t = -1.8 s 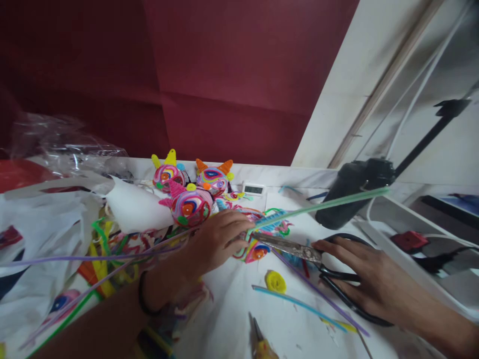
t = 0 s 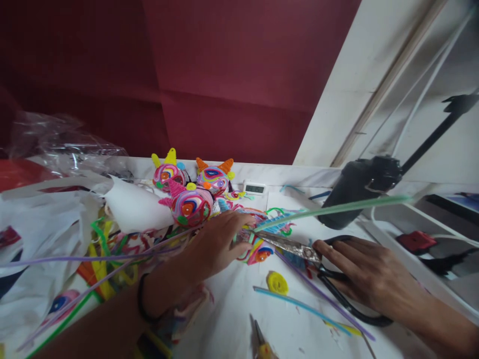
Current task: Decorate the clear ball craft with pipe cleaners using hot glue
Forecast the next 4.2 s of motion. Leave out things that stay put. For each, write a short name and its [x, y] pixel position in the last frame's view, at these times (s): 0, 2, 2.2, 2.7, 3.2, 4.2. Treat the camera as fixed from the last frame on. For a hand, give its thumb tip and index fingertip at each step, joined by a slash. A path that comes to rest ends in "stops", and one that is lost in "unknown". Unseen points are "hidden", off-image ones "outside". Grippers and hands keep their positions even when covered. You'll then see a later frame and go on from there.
pipe cleaner ball craft with blue ears: [253, 239] [256, 234] [260, 234] [256, 232] [254, 231] [251, 229]
large black-handled scissors: [322, 263] hidden [407, 331] stops
light green pipe cleaner: [331, 209] [308, 220] stops
left hand: [246, 243]/[254, 224] [246, 239]/[254, 236] stops

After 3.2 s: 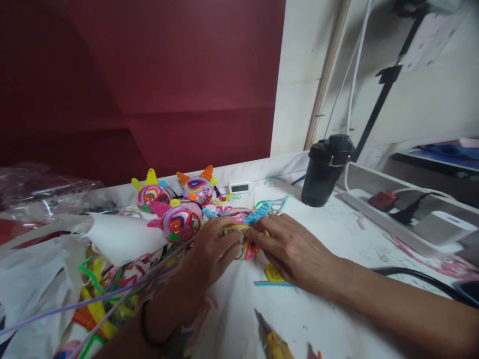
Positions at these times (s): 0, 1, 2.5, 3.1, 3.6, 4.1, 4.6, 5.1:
pipe cleaner ball craft with blue ears: [241, 231] [239, 231] [243, 246] [241, 243] [243, 242] [243, 239] [241, 237] [245, 238]
left hand: [238, 241]/[243, 237] [239, 242]/[244, 237] [232, 237]/[212, 228] [230, 237]/[212, 230] [247, 263]/[250, 255] [243, 266]/[254, 260] [247, 262]/[255, 247] [245, 263]/[259, 247]
right hand: [261, 245]/[247, 240] [254, 246]/[243, 238] [261, 255]/[247, 239] [256, 250]/[247, 235] [259, 249]/[249, 233] [256, 250]/[249, 233] [260, 250]/[244, 233] [284, 245]/[270, 240]

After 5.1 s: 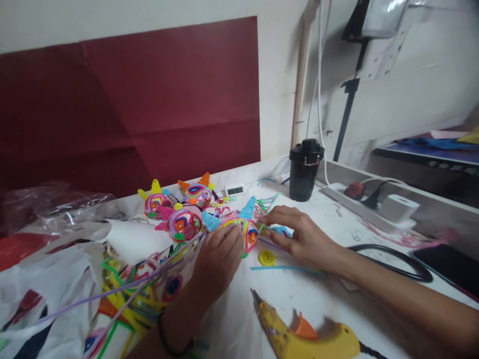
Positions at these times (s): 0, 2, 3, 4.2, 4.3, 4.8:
yellow hot glue gun: [301, 340] [303, 231] [290, 229] stops
right hand: [267, 230]/[256, 227] [300, 240]/[306, 258] [289, 228]/[290, 253] [288, 231]/[291, 250] [288, 231]/[288, 249] [289, 230]/[287, 249]

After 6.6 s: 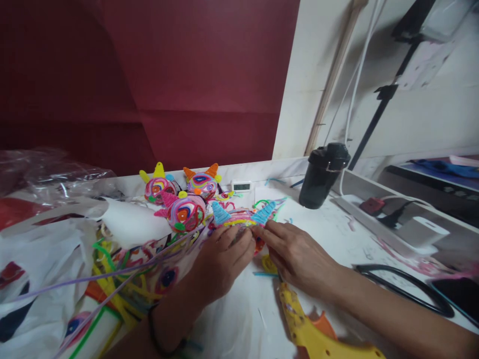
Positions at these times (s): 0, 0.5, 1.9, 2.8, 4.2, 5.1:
left hand: [247, 254]/[255, 240] [245, 253]/[252, 241] [239, 248]/[249, 241] [220, 230]/[222, 222] [239, 240]/[223, 226] [238, 239]/[222, 225]
right hand: [270, 246]/[254, 240] [268, 242]/[252, 236] [268, 238]/[252, 230] [264, 239]/[251, 228] [250, 242]/[253, 233] [253, 237]/[253, 227]

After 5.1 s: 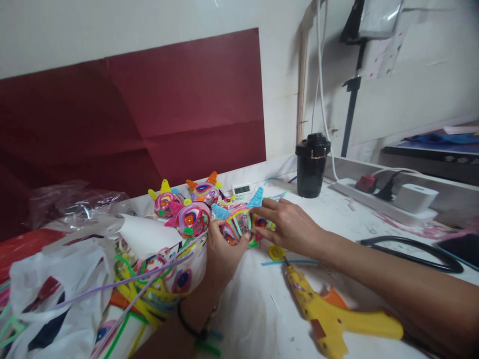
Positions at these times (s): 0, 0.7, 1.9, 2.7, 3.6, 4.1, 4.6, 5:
right hand: [254, 227]/[254, 219] [259, 224]/[264, 218] [256, 222]/[254, 223] [252, 227]/[252, 227] [255, 228]/[254, 231] [256, 227]/[252, 228] stops

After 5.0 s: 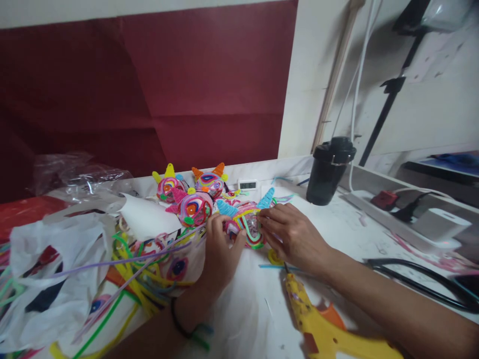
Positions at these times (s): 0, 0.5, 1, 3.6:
left hand: [239, 231]/[232, 222] [238, 229]/[241, 217] [237, 229]/[243, 217] unknown
right hand: [260, 227]/[256, 227] [262, 227]/[256, 227] [263, 226]/[255, 223] [258, 230]/[249, 220]

